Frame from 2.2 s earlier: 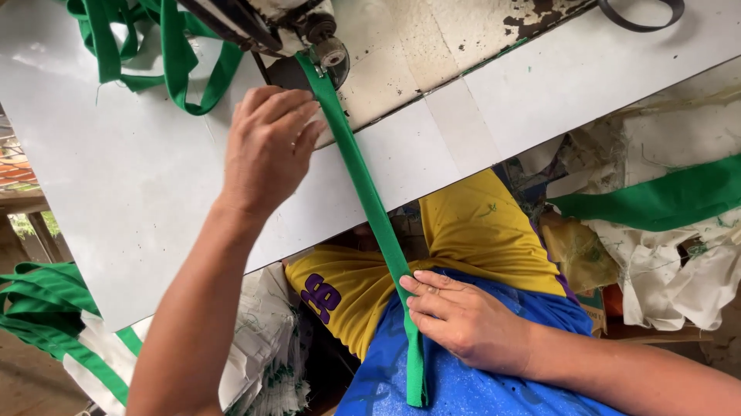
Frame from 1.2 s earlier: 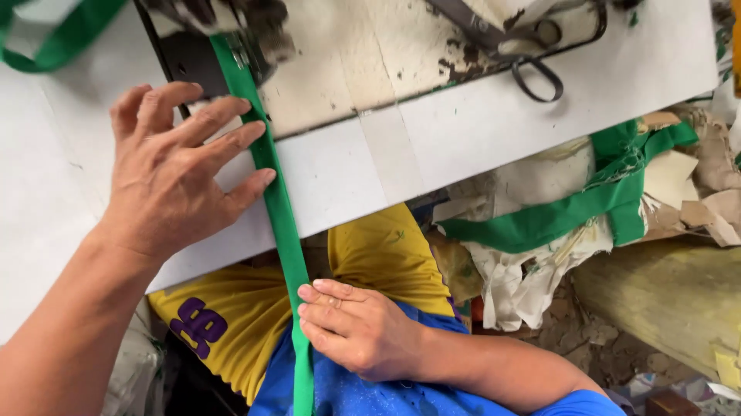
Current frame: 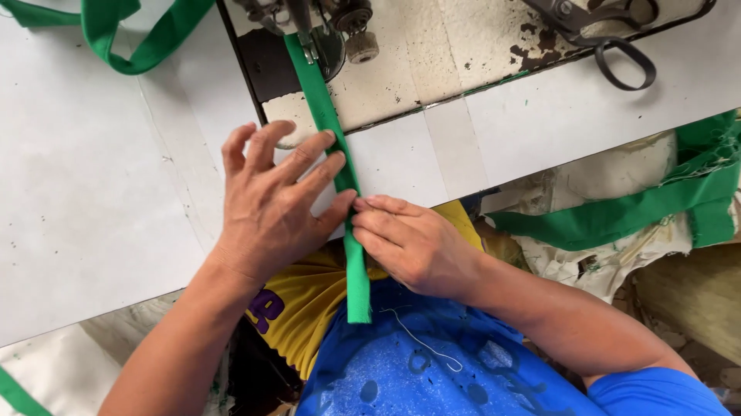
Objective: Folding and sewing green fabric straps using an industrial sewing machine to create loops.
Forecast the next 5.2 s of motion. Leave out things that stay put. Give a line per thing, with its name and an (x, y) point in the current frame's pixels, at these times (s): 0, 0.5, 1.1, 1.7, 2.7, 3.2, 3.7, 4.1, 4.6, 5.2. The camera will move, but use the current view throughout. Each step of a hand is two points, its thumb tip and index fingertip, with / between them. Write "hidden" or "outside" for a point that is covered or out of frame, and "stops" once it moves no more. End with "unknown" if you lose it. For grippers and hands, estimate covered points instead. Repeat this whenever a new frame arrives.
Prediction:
folded green fabric strap: (336, 144) (316, 102) (311, 90) (298, 78) (301, 80) (294, 85) (285, 68) (280, 54) (278, 40) (281, 55)
left hand: (354, 183)/(338, 162) (329, 104)/(309, 86) (325, 117)/(311, 116) (296, 100)/(284, 100) (305, 139)/(307, 122) (322, 149)/(314, 132) (289, 116)/(293, 113) (297, 109)/(307, 88) (301, 97)/(298, 83) (282, 104)/(287, 103)
right hand: (367, 238)/(351, 230) (333, 162)/(328, 156) (324, 136)/(324, 127) (310, 98)/(312, 92) (358, 144)/(340, 148) (333, 108)/(316, 112) (312, 99)/(304, 102) (322, 91)/(310, 74) (314, 86)/(305, 75) (324, 103)/(315, 83)

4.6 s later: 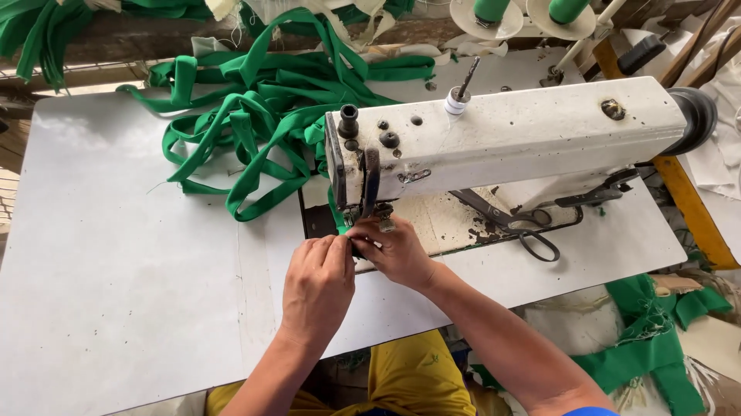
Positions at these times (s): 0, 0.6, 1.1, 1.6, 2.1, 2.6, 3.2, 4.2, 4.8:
folded green fabric strap: (338, 215) (337, 223) (340, 222) (336, 217) (334, 218) (337, 220) (343, 227) (344, 226) (348, 232)
left hand: (345, 245)/(346, 237) (334, 247)/(336, 247) (351, 257)/(346, 264) (362, 259)/(356, 258) (347, 261)/(353, 246) (344, 249)/(344, 239) (345, 267)/(347, 260) (345, 246)/(346, 237) (344, 255)/(344, 249)
right hand: (353, 240)/(348, 233) (354, 250)/(352, 238) (359, 261)/(357, 260) (356, 262)/(354, 262) (354, 270)/(349, 271) (354, 280)/(354, 278) (355, 283)/(354, 281) (350, 264)/(350, 261) (356, 289)/(355, 261)

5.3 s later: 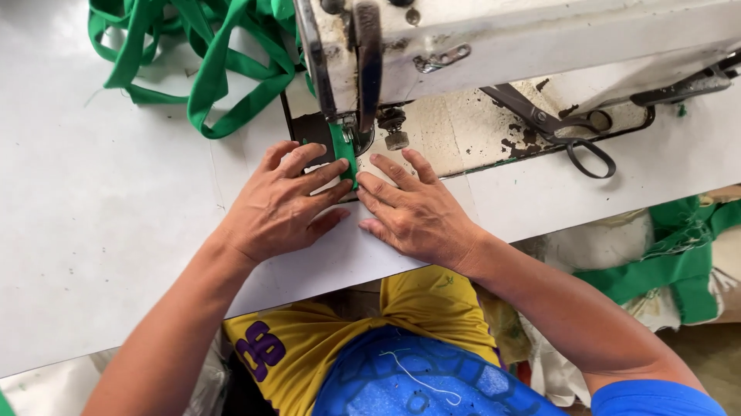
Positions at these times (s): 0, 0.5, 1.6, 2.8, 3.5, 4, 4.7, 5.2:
folded green fabric strap: (343, 148) (345, 142) (341, 69) stops
wide green fabric strip: (637, 281) (637, 281) (637, 281) (690, 311) (541, 308) (426, 294) (434, 332) outside
left hand: (348, 206)/(350, 185) (347, 174)/(348, 145) (305, 171)/(297, 139) (401, 322)/(403, 324) unknown
right hand: (360, 222)/(358, 190) (356, 225)/(355, 164) (552, 290)/(568, 305) (629, 319)/(625, 315) (618, 288)/(602, 279) (411, 370)/(389, 299) (415, 309)/(419, 300) (385, 405)/(379, 363)

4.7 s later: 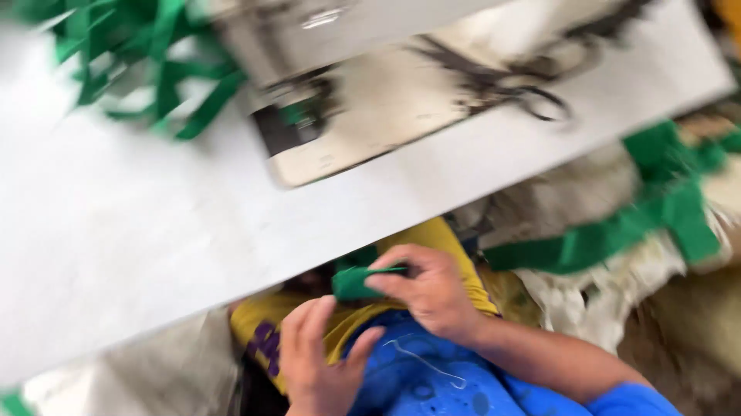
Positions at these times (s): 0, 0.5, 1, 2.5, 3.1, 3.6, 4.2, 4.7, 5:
wide green fabric strip: (361, 281) (373, 355) (360, 348) (380, 351) (370, 289) (377, 337) (323, 264) (320, 259) (326, 263)
left hand: (375, 333)/(338, 307) (344, 360)/(331, 366) (347, 356)/(337, 347) (356, 398)/(343, 362) (315, 341)/(316, 315) outside/(307, 395) (280, 311)/(291, 298) (268, 311)/(288, 308) (277, 323)/(289, 306)
right hand: (369, 280)/(372, 271) (342, 368)/(335, 332) (330, 364)/(331, 348) (383, 382)/(366, 363) (384, 299)/(380, 294) (402, 376)/(401, 344) (319, 292)/(331, 282) (308, 285)/(324, 276) (317, 294)/(328, 290)

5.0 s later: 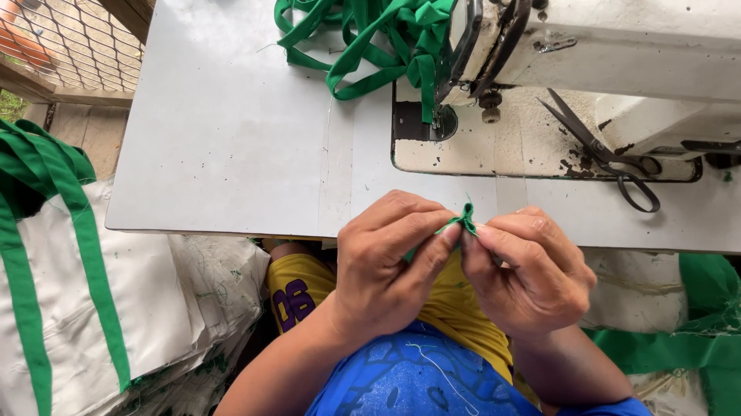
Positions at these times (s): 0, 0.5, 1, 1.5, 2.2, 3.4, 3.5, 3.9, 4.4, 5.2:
wide green fabric strip: (463, 222) (433, 229) (420, 255) (405, 230) (398, 231) (378, 218) (379, 220) (386, 242) (376, 220) (388, 231)
left hand: (456, 228)/(461, 224) (430, 211)/(444, 219) (427, 267)/(420, 208) (411, 196)/(410, 189) (406, 211)/(409, 202) (389, 202)/(390, 194) (386, 204)/(386, 195) (383, 208)/(385, 195) (382, 201)/(376, 187) (399, 197)/(388, 173)
right hand: (469, 231)/(478, 233) (447, 220)/(444, 209) (452, 254)/(433, 254) (413, 220)/(425, 207) (407, 234)/(401, 216) (397, 235)/(391, 229) (401, 238)/(392, 239) (398, 233)/(407, 224) (386, 237)/(394, 215) (398, 235)/(396, 222)

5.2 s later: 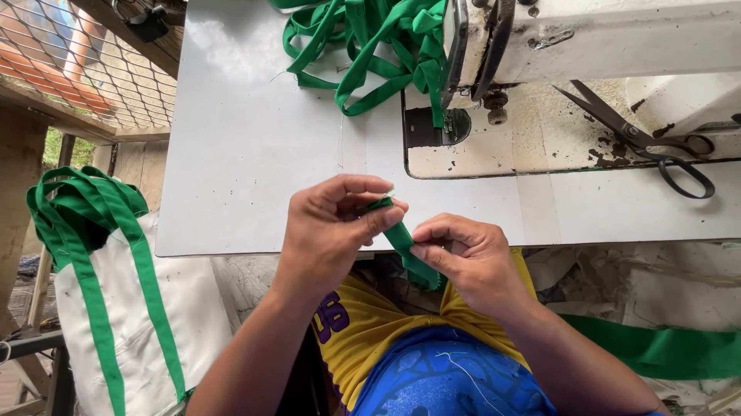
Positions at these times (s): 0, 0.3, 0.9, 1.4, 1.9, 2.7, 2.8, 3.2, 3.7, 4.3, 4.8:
wide green fabric strip: (405, 245) (412, 246) (437, 230) (443, 227) (444, 227) (454, 222) (452, 223) (445, 237) (450, 223) (459, 384) (461, 381)
left hand: (405, 216)/(394, 192) (409, 207)/(405, 196) (449, 172)/(447, 158) (445, 155)/(437, 153) (445, 143)/(442, 131) (442, 126)/(442, 111) (441, 127)/(437, 114) (473, 296)/(430, 270) (460, 255)/(420, 242) (471, 398)/(462, 415) (438, 349)/(437, 360)
right hand: (413, 250)/(409, 237) (419, 256)/(413, 253) (447, 219)/(443, 219) (445, 193)/(446, 191) (446, 172)/(448, 169) (463, 163)/(453, 149) (475, 197)/(465, 188) (476, 257)/(479, 257) (503, 292)/(501, 277) (476, 364)/(477, 366) (469, 369)/(483, 374)

